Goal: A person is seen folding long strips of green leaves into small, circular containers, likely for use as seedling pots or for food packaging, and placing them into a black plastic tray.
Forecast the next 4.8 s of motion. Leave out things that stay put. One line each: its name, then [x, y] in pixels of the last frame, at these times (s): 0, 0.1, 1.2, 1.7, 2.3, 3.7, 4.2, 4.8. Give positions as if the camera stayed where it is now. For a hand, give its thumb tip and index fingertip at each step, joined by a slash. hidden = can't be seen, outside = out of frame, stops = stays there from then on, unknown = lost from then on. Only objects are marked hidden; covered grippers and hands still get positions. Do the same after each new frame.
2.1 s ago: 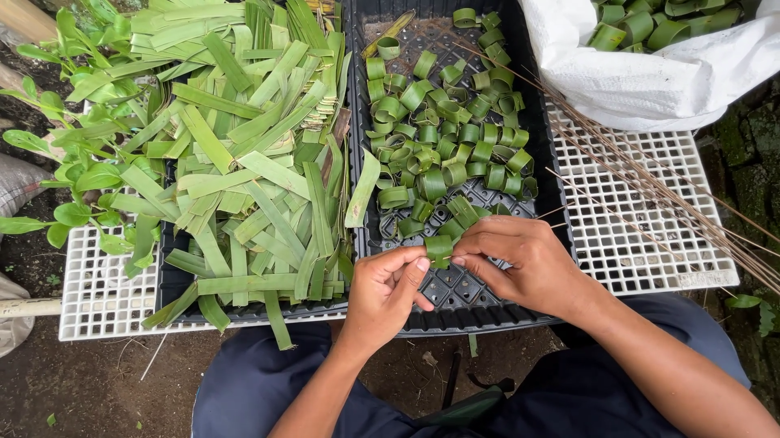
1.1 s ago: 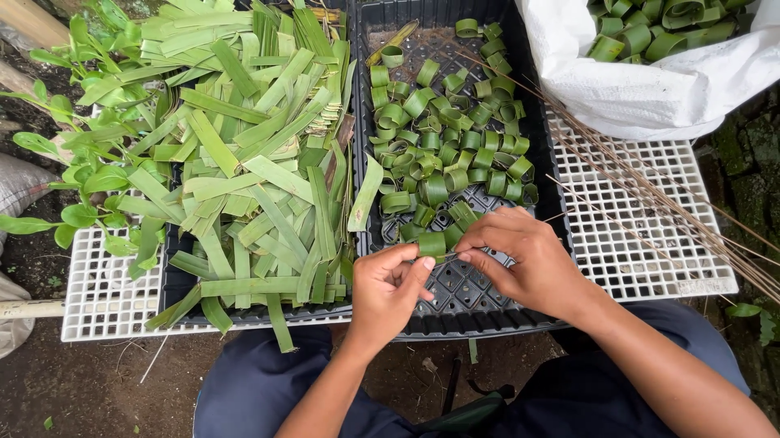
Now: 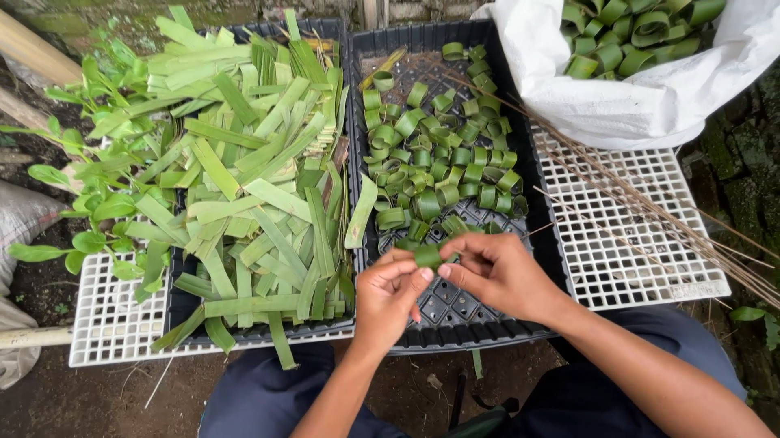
rolled green leaf ring: [427, 255] [429, 259] [447, 251] stops
thin brown stick: [536, 231] [536, 232] hidden hidden hidden [436, 293] stops
pale green leaf strip: [278, 198] [278, 198] [278, 198] [278, 198] [278, 198] [246, 186] [254, 182] [304, 159]
pale green leaf strip: [227, 207] [227, 207] [227, 207] [227, 207] [227, 207] [259, 202] [284, 221] [284, 221]
left hand: [431, 272]/[432, 263] [433, 277]/[433, 267] [312, 262]/[299, 230] [283, 241]/[281, 236] [315, 258]/[305, 231] [207, 226]/[200, 216] [225, 225]/[224, 218] [258, 235]/[249, 213]
right hand: [444, 273]/[438, 264] [444, 274]/[441, 271] [495, 237]/[468, 228] [490, 247]/[463, 243] [480, 252]/[457, 249] [473, 256]/[453, 255] stops

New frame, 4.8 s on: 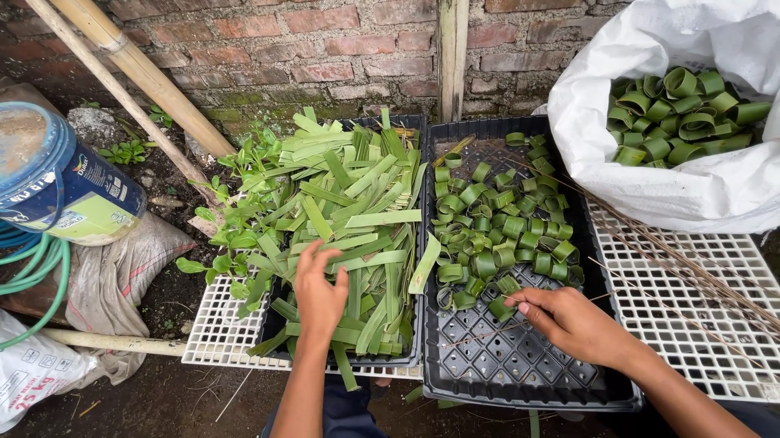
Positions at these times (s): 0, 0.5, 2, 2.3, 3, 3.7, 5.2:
thin brown stick: [487, 335] [496, 333] [563, 289] stops
green leaf strip: hidden hidden hidden hidden [474, 317] [493, 347] [466, 317]
pale green leaf strip: [368, 260] [353, 243] [353, 225] [337, 244] stops
left hand: [342, 271]/[339, 253] [335, 259]/[334, 246] [331, 252]/[333, 245] [359, 260]/[368, 253] [446, 295]/[443, 269] [497, 348]/[498, 348] [458, 309]/[464, 297]

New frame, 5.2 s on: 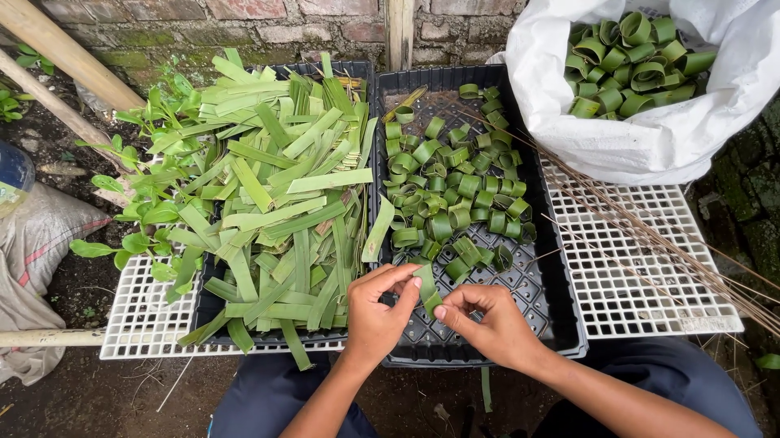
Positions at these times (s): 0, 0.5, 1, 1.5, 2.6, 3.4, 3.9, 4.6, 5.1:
green leaf strip: [427, 287] [435, 299] [451, 295] [447, 292] [439, 284] [439, 281] [439, 280] [444, 282] [438, 279]
left hand: [418, 279]/[424, 266] [424, 283]/[433, 277] [445, 303]/[454, 301] [441, 306]/[451, 303] [438, 295]/[441, 297] [438, 294]/[442, 297] [443, 299]/[445, 296] [449, 299]/[449, 289] [439, 296]/[444, 292]
right hand: [436, 311]/[443, 323] [437, 305]/[449, 323] [450, 299]/[448, 307] [456, 300]/[447, 300] [453, 293]/[446, 288] [453, 292]/[450, 287] [449, 292]/[445, 291] [451, 293]/[454, 301] [447, 291]/[445, 293]

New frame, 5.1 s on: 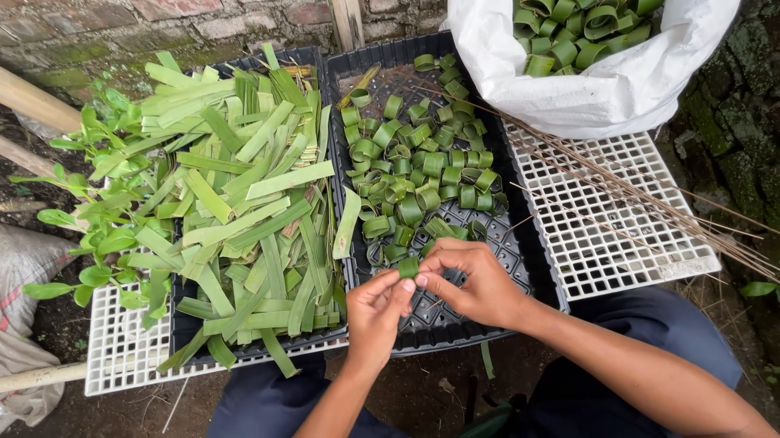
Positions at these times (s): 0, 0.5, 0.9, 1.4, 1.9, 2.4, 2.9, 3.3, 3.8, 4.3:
thin brown stick: [514, 225] [514, 225] [511, 244] [505, 277] [435, 300] [487, 225] [476, 226] [480, 226] stops
green leaf strip: [407, 268] [340, 255] [348, 262] [356, 262] [357, 261] [358, 262] [396, 277] stops
left hand: [412, 284]/[416, 279] [343, 268]/[347, 261] [351, 275]/[356, 262] [359, 274]/[365, 263] [359, 277]/[365, 266] [363, 278]/[367, 266] [401, 294]/[404, 288] [407, 296]/[403, 308] [406, 296]/[406, 290] [404, 294]/[405, 284]
right hand: [415, 280]/[414, 282] [400, 296]/[399, 289] [410, 292]/[420, 298] [404, 310]/[414, 318] [433, 272]/[428, 271] [433, 303]/[440, 300] [418, 291]/[419, 294] [422, 293]/[428, 300] [423, 298]/[431, 306] [416, 294]/[419, 293]

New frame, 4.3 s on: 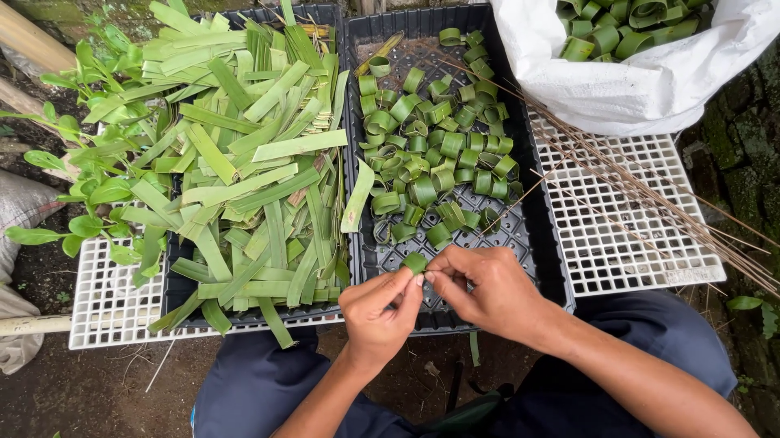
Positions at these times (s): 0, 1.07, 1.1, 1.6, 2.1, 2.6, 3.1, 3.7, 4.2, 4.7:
green leaf strip: [414, 262] [416, 259] [415, 259] [419, 263] [424, 266] [421, 280] [422, 279] stops
left hand: [417, 276]/[419, 266] [419, 278]/[416, 260] [419, 279]/[415, 259] [422, 283]/[419, 263] [421, 282]/[426, 274] [420, 290]/[420, 299] [421, 289]/[427, 290] [420, 289]/[424, 293] [418, 287]/[424, 281] [419, 285]/[427, 280]
right hand: [430, 277]/[433, 277] [431, 273]/[427, 265] [431, 273]/[426, 265] [427, 278]/[424, 272] [428, 278]/[435, 281] [425, 292]/[430, 292] [426, 290]/[424, 286] [426, 293]/[425, 289] [433, 281]/[433, 277] [435, 280]/[435, 277]

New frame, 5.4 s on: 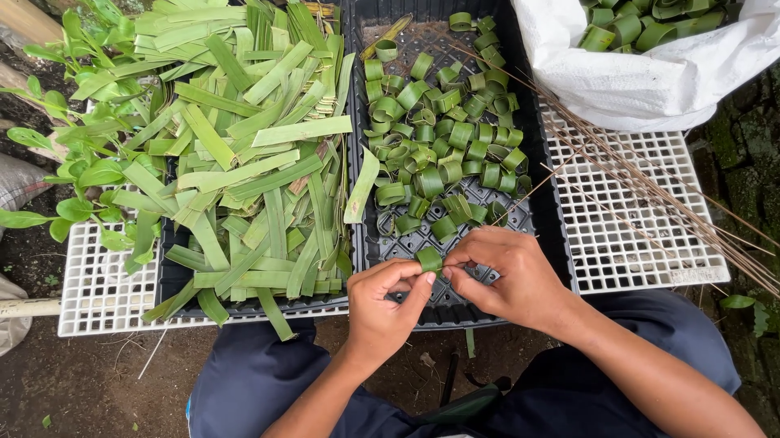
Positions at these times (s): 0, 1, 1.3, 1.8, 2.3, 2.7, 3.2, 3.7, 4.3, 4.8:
thin brown stick: [523, 198] [532, 191] [518, 192] [534, 192] [515, 203] [515, 203] [503, 210] [499, 215] [513, 206] [554, 214]
green leaf strip: [429, 259] [418, 251] [419, 244] hidden hidden hidden hidden hidden hidden hidden
green leaf strip: hidden hidden hidden hidden hidden hidden [254, 184] [277, 180] [273, 157] [418, 252]
left hand: [430, 276]/[430, 275] [422, 270]/[423, 274] [420, 258]/[415, 253] [295, 200]/[310, 195] [309, 226]/[307, 212] [259, 186]/[268, 184] [217, 181]/[226, 177] [246, 180]/[247, 180] [230, 176]/[238, 180] [380, 233]/[385, 235]
right hand: [445, 270]/[446, 267] [441, 261]/[443, 258] [427, 252]/[443, 260] [472, 224]/[460, 212] [478, 248]/[471, 241] [479, 249]/[470, 242] [473, 250]/[464, 245] [464, 257]/[457, 252] [461, 248]/[455, 239] [448, 269]/[429, 240]

